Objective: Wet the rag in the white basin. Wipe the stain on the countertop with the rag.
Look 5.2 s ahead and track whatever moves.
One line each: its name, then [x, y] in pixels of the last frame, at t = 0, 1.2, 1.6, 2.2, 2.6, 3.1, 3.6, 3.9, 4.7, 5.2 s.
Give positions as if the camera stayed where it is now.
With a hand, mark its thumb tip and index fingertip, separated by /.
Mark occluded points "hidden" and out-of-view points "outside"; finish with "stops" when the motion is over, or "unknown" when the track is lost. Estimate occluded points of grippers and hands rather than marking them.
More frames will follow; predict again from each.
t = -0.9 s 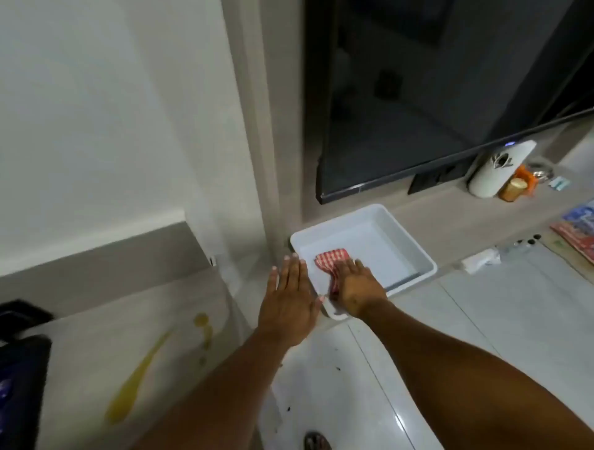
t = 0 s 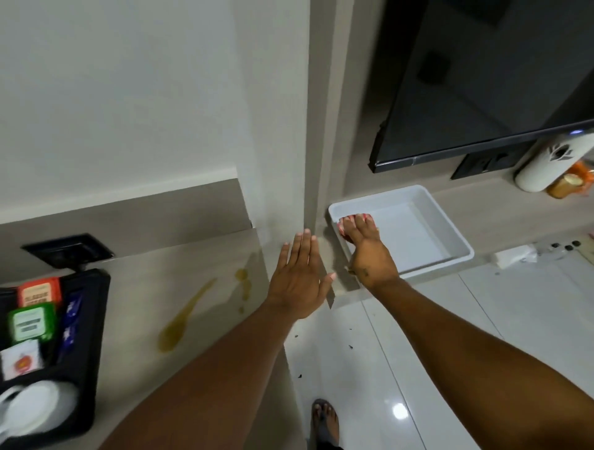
red and white checkered rag: [356, 228] [238, 364] [253, 323] [229, 266] [217, 256] [198, 262] [201, 293] [149, 302] [186, 390] [198, 376]
left hand: [331, 272]/[312, 238] outside/[131, 409] outside/[133, 409] outside/[135, 410] outside/[133, 409] outside/[132, 408] outside/[129, 408] outside/[130, 409] outside/[129, 409] outside/[132, 409]
right hand: [348, 258]/[348, 215] [223, 375]/[239, 342] [246, 343]/[251, 311] [209, 278]/[228, 256] [200, 265]/[213, 247] [186, 276]/[195, 256] [193, 307]/[197, 285] [136, 319]/[139, 298] [171, 422]/[176, 384] [182, 408]/[192, 368]

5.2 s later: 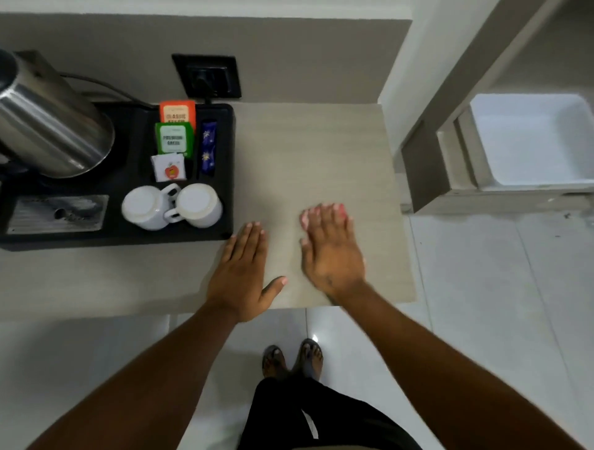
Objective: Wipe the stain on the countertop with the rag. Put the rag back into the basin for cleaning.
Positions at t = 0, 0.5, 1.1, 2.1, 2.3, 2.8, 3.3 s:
red and white checkered rag: [324, 220] [369, 194] [362, 145] [334, 167] [305, 232] [386, 238] [476, 163]
left hand: [284, 277]/[261, 233] [282, 276]/[259, 233] [281, 274]/[259, 231] [282, 276]/[260, 231] [284, 277]/[260, 234] [288, 275]/[259, 234] [426, 199]/[408, 153]
right hand: [310, 240]/[317, 214] [348, 203]/[363, 184] [355, 152]/[362, 140] [332, 189]/[327, 162] [307, 259]/[296, 227] [373, 255]/[375, 225] [472, 191]/[474, 149]

